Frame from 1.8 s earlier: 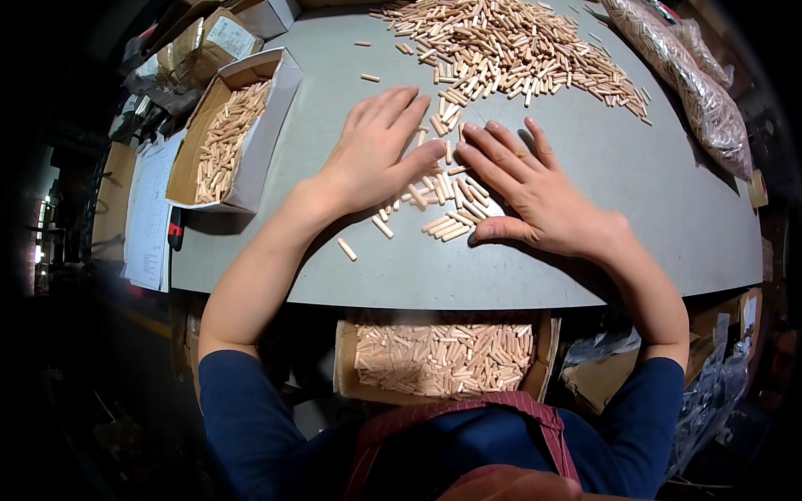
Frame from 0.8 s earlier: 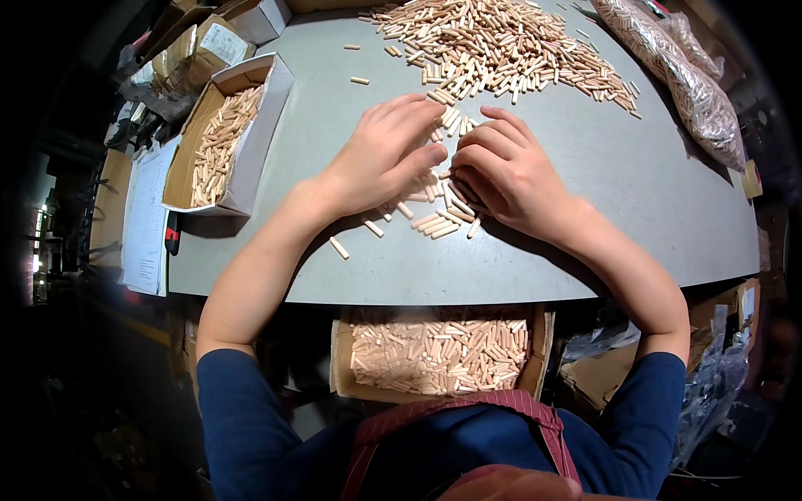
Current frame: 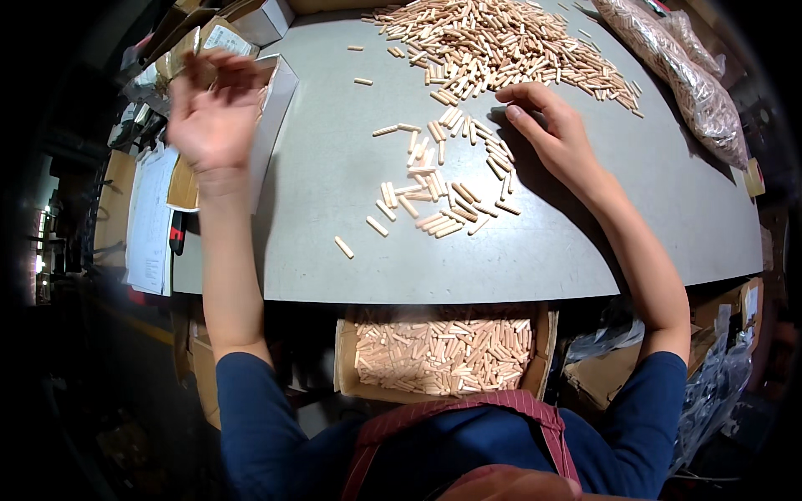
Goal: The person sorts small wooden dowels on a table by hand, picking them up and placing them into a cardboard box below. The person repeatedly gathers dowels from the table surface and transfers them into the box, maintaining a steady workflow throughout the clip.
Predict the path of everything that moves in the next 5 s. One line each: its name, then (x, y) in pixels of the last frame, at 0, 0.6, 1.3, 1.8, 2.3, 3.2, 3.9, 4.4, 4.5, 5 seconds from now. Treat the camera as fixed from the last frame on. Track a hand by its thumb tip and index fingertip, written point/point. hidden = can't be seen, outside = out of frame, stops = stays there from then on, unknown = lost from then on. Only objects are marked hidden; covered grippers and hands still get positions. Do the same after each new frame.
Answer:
small bunch of wooden dowels: (445, 178) (435, 187) (454, 202) (449, 213) (445, 215) hidden hidden hidden hidden hidden
large bunch of wooden dowels: hidden hidden hidden hidden hidden hidden hidden (476, 69) (473, 76) (467, 173)
left hand: (177, 80)/(193, 56) (414, 129)/(422, 96) (436, 151)/(468, 139) (381, 95)/(413, 100) (408, 153)/(421, 126) (422, 211)/(437, 169) (405, 126)/(374, 95) (469, 32)/(453, 17) (475, 41)/(471, 32) (448, 143)/(460, 121)
right hand: (508, 111)/(499, 95) (472, 165)/(445, 130) (495, 119)/(454, 122) (523, 101)/(467, 123) (489, 175)/(445, 160) (510, 98)/(486, 121) (516, 98)/(502, 93) (497, 102)/(503, 74) (497, 107)/(500, 84) (487, 157)/(480, 123)

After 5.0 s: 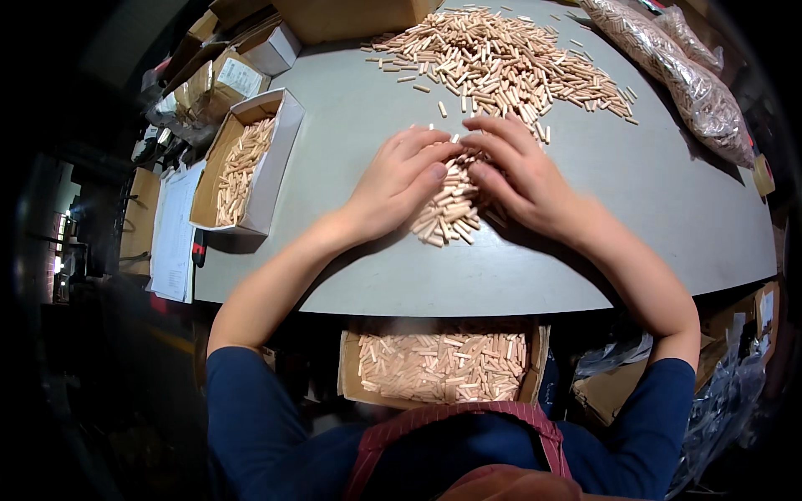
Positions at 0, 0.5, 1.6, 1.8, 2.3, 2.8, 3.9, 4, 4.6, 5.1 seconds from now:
large bunch of wooden dowels: (456, 194) (438, 180) (452, 188) (452, 187) (449, 190) (450, 185) (425, 183) (425, 182) (447, 183) (447, 183)
left hand: (437, 167)/(451, 145) (401, 150)/(410, 122) (437, 196)/(427, 136) (434, 194)/(430, 137) (418, 177)/(426, 155) (402, 162)/(412, 142) (355, 118)/(358, 112) (366, 137)/(360, 131) (382, 168)/(375, 166) (388, 168)/(391, 163)
right hand: (473, 178)/(465, 147) (447, 287)/(428, 201) (477, 171)/(464, 164) (481, 166)/(477, 161) (490, 164)/(484, 159) (493, 168)/(489, 160) (457, 259)/(433, 175) (462, 245)/(442, 164) (508, 142)/(504, 129) (515, 140)/(507, 128)

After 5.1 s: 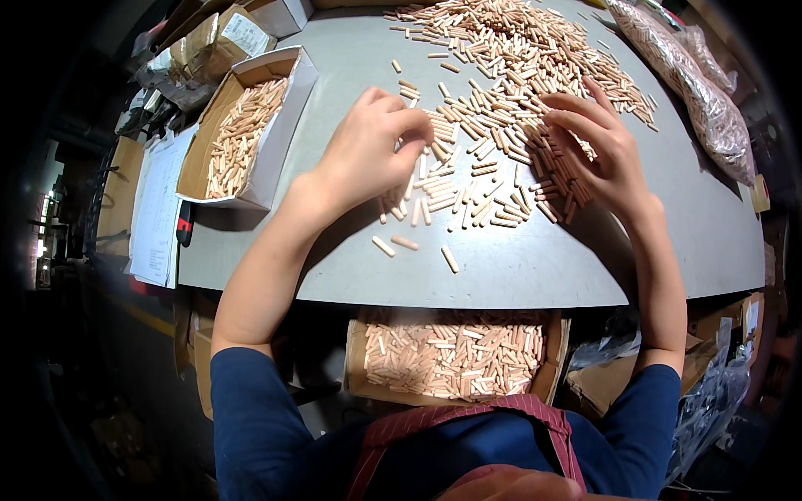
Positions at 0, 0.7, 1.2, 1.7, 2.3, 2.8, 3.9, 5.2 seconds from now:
large bunch of wooden dowels: (484, 165) (484, 165) (489, 165) (509, 171) (512, 171) (506, 174) (485, 193) (449, 187)
left hand: (415, 142)/(420, 136) (264, 60)/(258, 49) (415, 112)/(397, 77) (451, 160)/(456, 115) (448, 164)/(463, 123) (451, 170)/(461, 124) (440, 147)/(453, 128) (433, 130)/(441, 111)
right hand: (556, 131)/(549, 117) (570, 120)/(558, 94) (573, 111)/(575, 63) (611, 112)/(607, 92) (598, 178)/(595, 159) (586, 200)/(568, 169) (579, 222)/(574, 211) (557, 228)/(533, 211)

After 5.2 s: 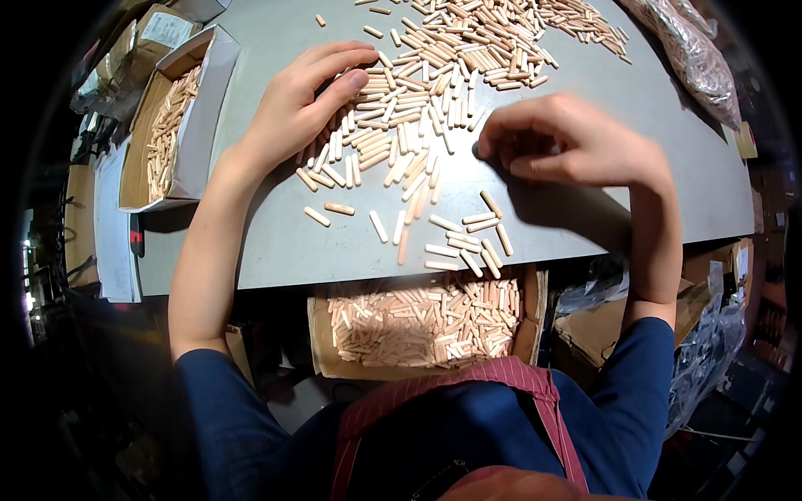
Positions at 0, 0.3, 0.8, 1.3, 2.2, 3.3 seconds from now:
large bunch of wooden dowels: (395, 140) (395, 140) (374, 125) (365, 123) (413, 163) (398, 167)
left hand: (361, 79)/(371, 57) (358, 74)/(370, 56) (326, 36)/(349, 33) (332, 38)/(355, 40) (389, 97)/(424, 61) (359, 87)/(376, 72)
right hand: (520, 170)/(489, 153) (504, 253)/(472, 247) (443, 248)/(393, 135) (488, 354)/(389, 255) (510, 50)/(465, 56) (520, 116)/(511, 108)

